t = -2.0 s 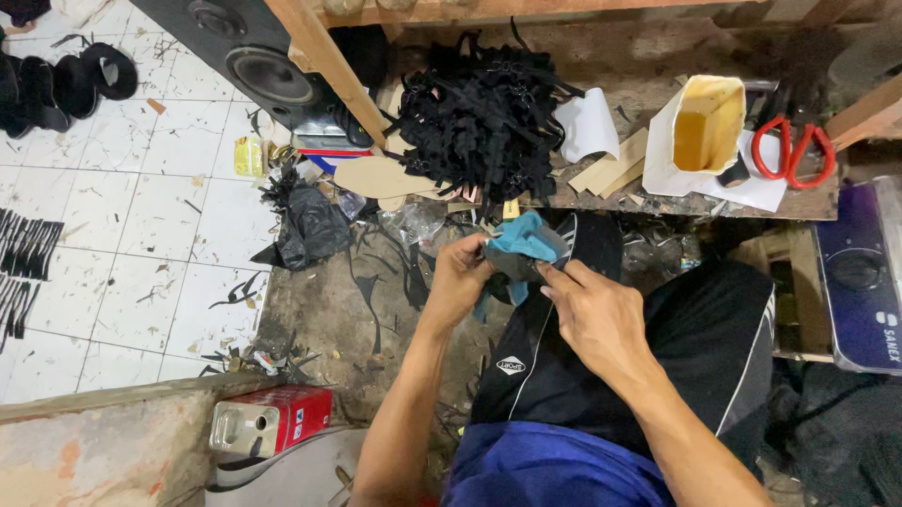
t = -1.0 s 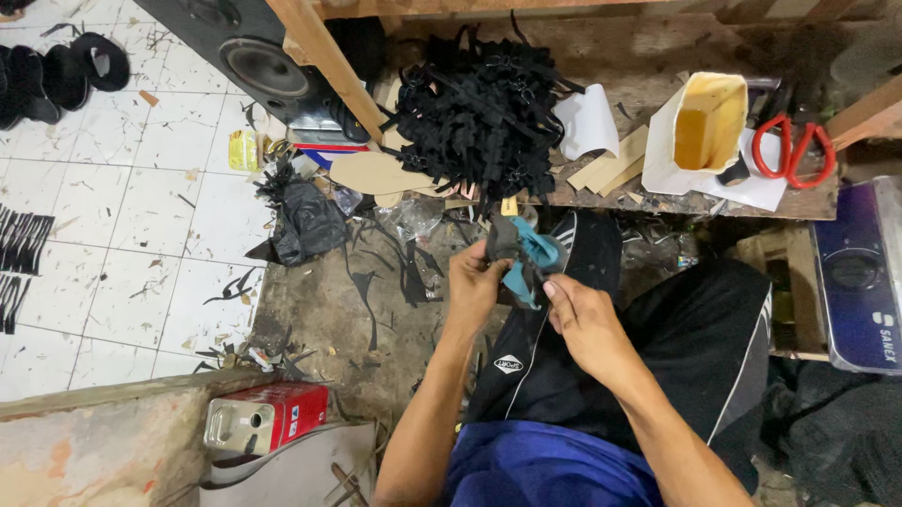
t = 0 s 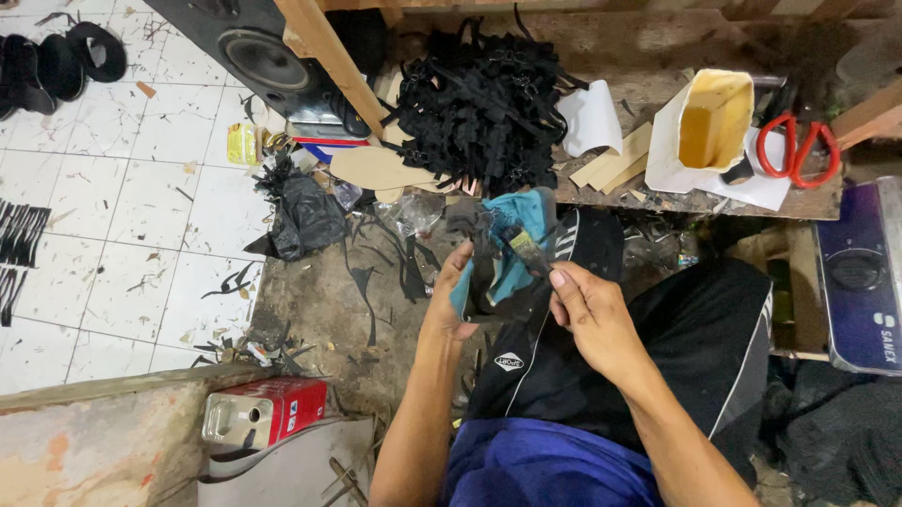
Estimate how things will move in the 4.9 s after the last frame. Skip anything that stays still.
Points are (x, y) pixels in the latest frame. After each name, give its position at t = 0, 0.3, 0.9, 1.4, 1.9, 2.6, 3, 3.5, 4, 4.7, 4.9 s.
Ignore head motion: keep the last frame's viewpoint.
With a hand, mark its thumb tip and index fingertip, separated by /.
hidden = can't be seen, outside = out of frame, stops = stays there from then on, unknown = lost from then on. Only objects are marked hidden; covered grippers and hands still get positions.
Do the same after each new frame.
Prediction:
blue and grey rag: (502, 249) (510, 248) (523, 241) (512, 240) (515, 242) (448, 262) (422, 251) (437, 230) stops
glue brush with yellow-tipped handle: (541, 263) (533, 274) (541, 262) (540, 263) (538, 273) (549, 281) (608, 284) (641, 278) (692, 290) (764, 296) (774, 305)
left hand: (475, 252)/(490, 242) (500, 243)/(505, 238) (508, 254)/(513, 249) (510, 256)/(512, 243) (493, 255)/(493, 238) (432, 262)/(437, 257) (409, 241)/(396, 232) (452, 274)/(450, 267) (479, 253)/(474, 245) (542, 79)/(553, 48) (532, 79)/(537, 78)
right hand: (557, 271)/(542, 279) (549, 283)/(549, 304) (548, 282)/(553, 252) (549, 285)/(552, 255) (552, 294)/(547, 264) (551, 293)/(556, 264) (607, 300)/(616, 272) (637, 296)/(648, 270) (681, 308)/(696, 277) (748, 302)/(761, 272) (762, 313)/(773, 283)

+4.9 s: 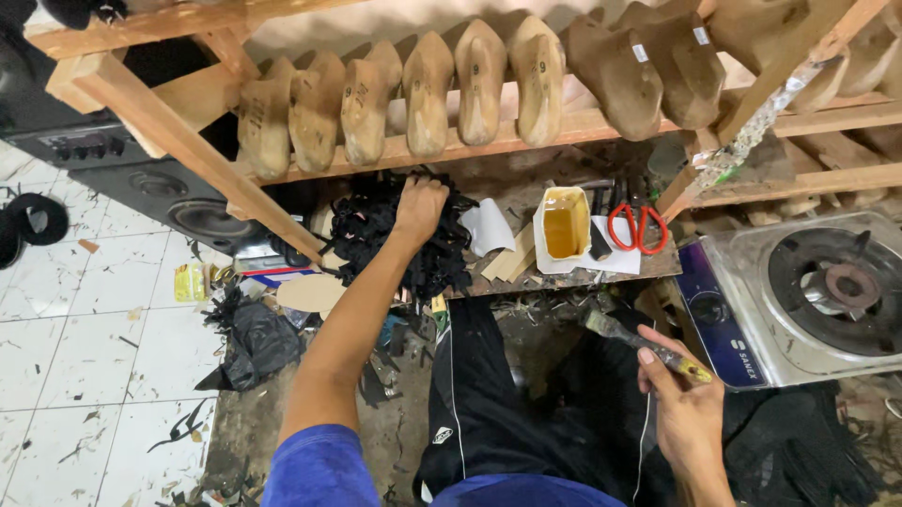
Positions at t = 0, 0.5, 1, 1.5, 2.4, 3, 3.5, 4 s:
glue brush with yellow-tipped handle: (648, 348) (648, 327) (568, 332) (650, 240) (581, 216) (605, 229) (625, 241) (617, 241)
black ruffled sandal strap: hidden (484, 300) (509, 409) (498, 385) (500, 385) (509, 362) (524, 366) (524, 370)
left hand: (438, 199)/(443, 197) (476, 261)/(475, 247) (515, 358)/(518, 350) (492, 319)/(495, 307) (497, 334)/(495, 325) (504, 309)/(509, 296) (525, 305)/(531, 287) (526, 306)/(535, 286)
right hand: (640, 356)/(644, 331) (629, 326)/(618, 317) (535, 332)/(537, 332) (659, 228)/(630, 225) (561, 241)/(572, 232) (588, 252)/(601, 241) (586, 257)/(589, 240) (587, 264)/(588, 250)

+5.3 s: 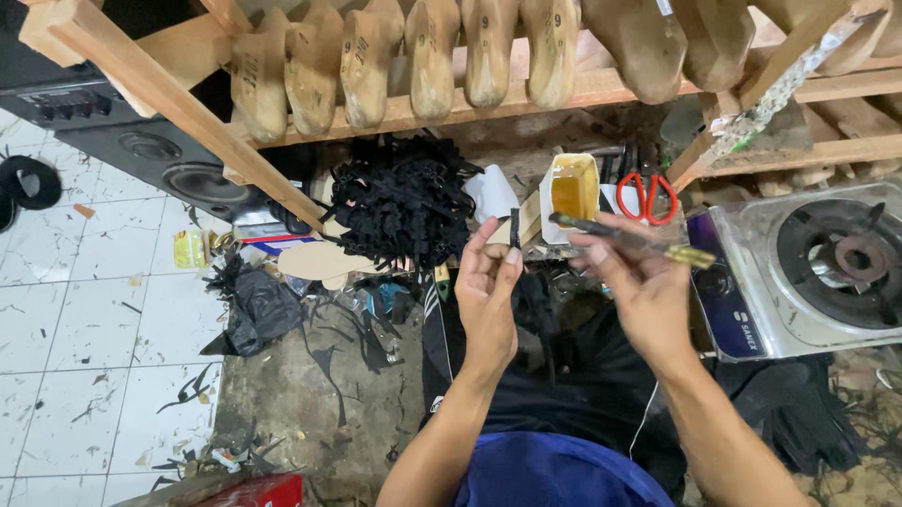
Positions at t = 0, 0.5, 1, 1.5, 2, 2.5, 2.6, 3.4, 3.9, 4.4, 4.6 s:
glue brush with yellow-tipped handle: (631, 239) (617, 209) (656, 291) (597, 314) (591, 325) (656, 274) (666, 272) (683, 281) (688, 286) (708, 341) (703, 331)
black ruffled sandal strap: (530, 303) (549, 272) (472, 221) (458, 214) (443, 211) (407, 193) (392, 188) (383, 140) (425, 203) (525, 136) (519, 137)
left hand: (519, 256)/(498, 220) (554, 305)/(563, 294) (502, 243)/(511, 240) (487, 233)/(501, 230) (470, 227)/(486, 223) (430, 221)/(431, 216) (418, 218)/(421, 211) (398, 174)/(399, 167) (437, 223)/(436, 226) (527, 123)/(512, 126) (497, 142)/(477, 138)
right hand: (593, 253)/(601, 217) (568, 267)/(612, 171) (609, 275)/(617, 255) (568, 306)/(568, 285) (559, 313)/(559, 291) (618, 270)/(621, 254) (627, 269)/(630, 254) (645, 275)/(648, 261) (650, 278)/(652, 266) (674, 328)/(676, 316) (671, 321)/(672, 309)

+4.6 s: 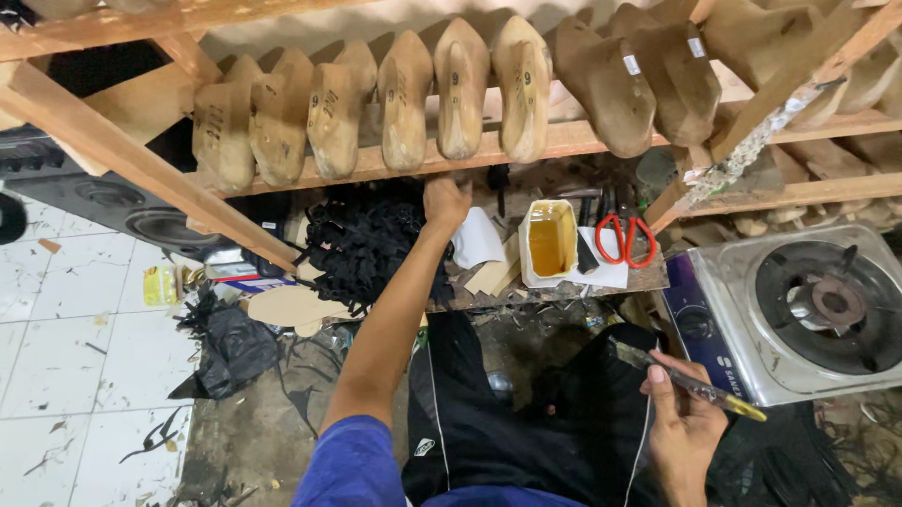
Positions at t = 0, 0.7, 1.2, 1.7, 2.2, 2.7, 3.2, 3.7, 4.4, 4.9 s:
glue brush with yellow-tipped handle: (686, 382) (651, 362) (682, 412) (685, 400) (663, 388) (687, 322) (566, 228) (584, 238) (590, 311) (611, 285)
black ruffled sandal strap: hidden hidden hidden hidden hidden (456, 219) (460, 346) (466, 373) (511, 396) (503, 406)
left hand: (477, 181)/(458, 176) (476, 199)/(471, 183) (509, 162)/(490, 165) (506, 162)/(496, 161) (445, 183)/(406, 156) (467, 242)/(454, 211) (466, 358)/(466, 343) (460, 352)/(458, 333) (518, 355)/(517, 318) (514, 359)/(517, 312)
right hand: (654, 370)/(654, 357) (617, 352)/(618, 336) (652, 398)/(654, 384) (655, 388)/(657, 374) (633, 375)/(634, 360) (669, 318)/(660, 305) (553, 247)/(565, 238) (573, 257)/(590, 244) (555, 330)/(552, 312) (567, 304)/(565, 289)

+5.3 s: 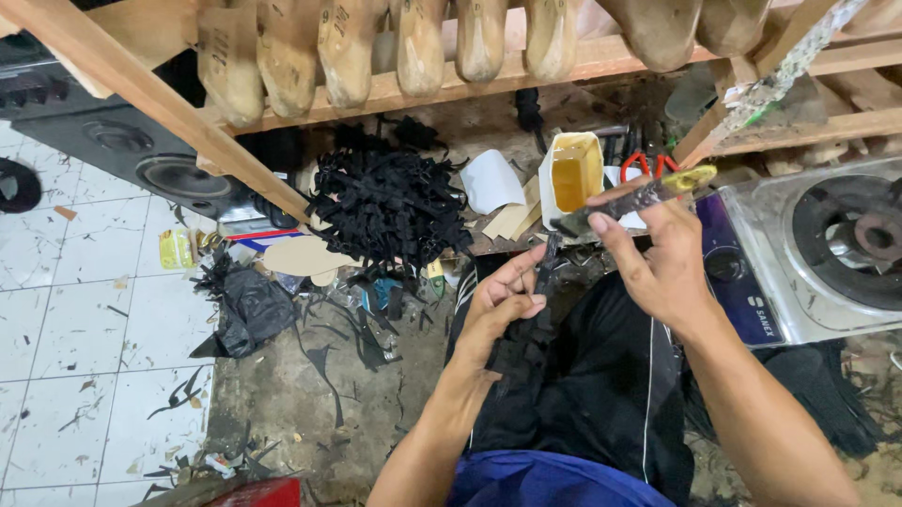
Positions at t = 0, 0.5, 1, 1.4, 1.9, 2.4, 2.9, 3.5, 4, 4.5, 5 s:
glue brush with yellow-tipped handle: (634, 200) (613, 236) (608, 223) (654, 279) (600, 320) (613, 327) (569, 333) (642, 341) (665, 344) (656, 339) (706, 267)
black ruffled sandal strap: (527, 345) (527, 263) (537, 240) (502, 211) (506, 196) (507, 197) (486, 187) (506, 113) stops
left hand: (538, 305)/(546, 251) (513, 237)/(475, 196) (548, 284)/(548, 269) (518, 246)/(522, 269) (518, 229)/(520, 254) (512, 225)/(514, 246) (500, 218)/(505, 238) (512, 113)/(510, 127) (480, 93)/(476, 89) (429, 139)/(431, 129) (473, 136)/(472, 128)
right hand: (599, 220)/(598, 206) (580, 264)/(592, 209) (559, 274)/(606, 189) (608, 263)/(617, 237) (569, 301)/(571, 280) (577, 302)/(580, 280) (554, 320)/(550, 295) (615, 334)/(621, 314) (634, 335)/(642, 315) (627, 329)/(634, 310) (676, 267)/(678, 252)

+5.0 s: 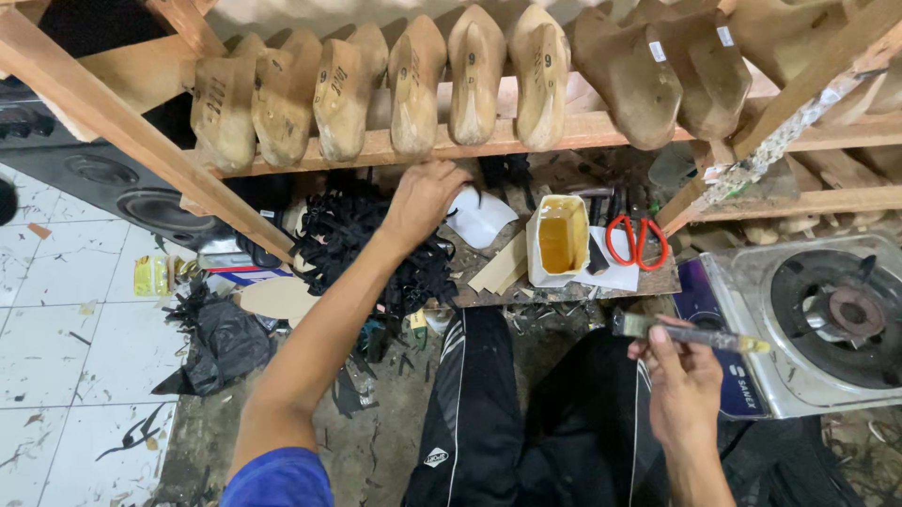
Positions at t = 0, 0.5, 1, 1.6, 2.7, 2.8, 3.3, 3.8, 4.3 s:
glue brush with yellow-tipped handle: (688, 335) (567, 224) (593, 250) (592, 322) (601, 309) (594, 296) (612, 326) (637, 291) (611, 277)
black ruffled sandal strap: (458, 190) (474, 396) (477, 391) (505, 395) (505, 398) (508, 395) (504, 396) (502, 376) (541, 325)
left hand: (463, 190)/(462, 183) (468, 341)/(471, 332) (478, 335)/(479, 324) (515, 328)/(514, 316) (520, 339)/(522, 313) (522, 340)/(524, 313) (519, 338)/(518, 316) (511, 319)/(506, 296) (525, 362)/(525, 349)
right hand: (659, 333)/(660, 318) (556, 245)/(567, 233) (581, 260)/(604, 251) (554, 336)/(559, 312) (564, 322)/(565, 303) (566, 312)/(568, 293) (567, 336)/(569, 315) (586, 298)/(587, 274) (563, 322)/(601, 245)

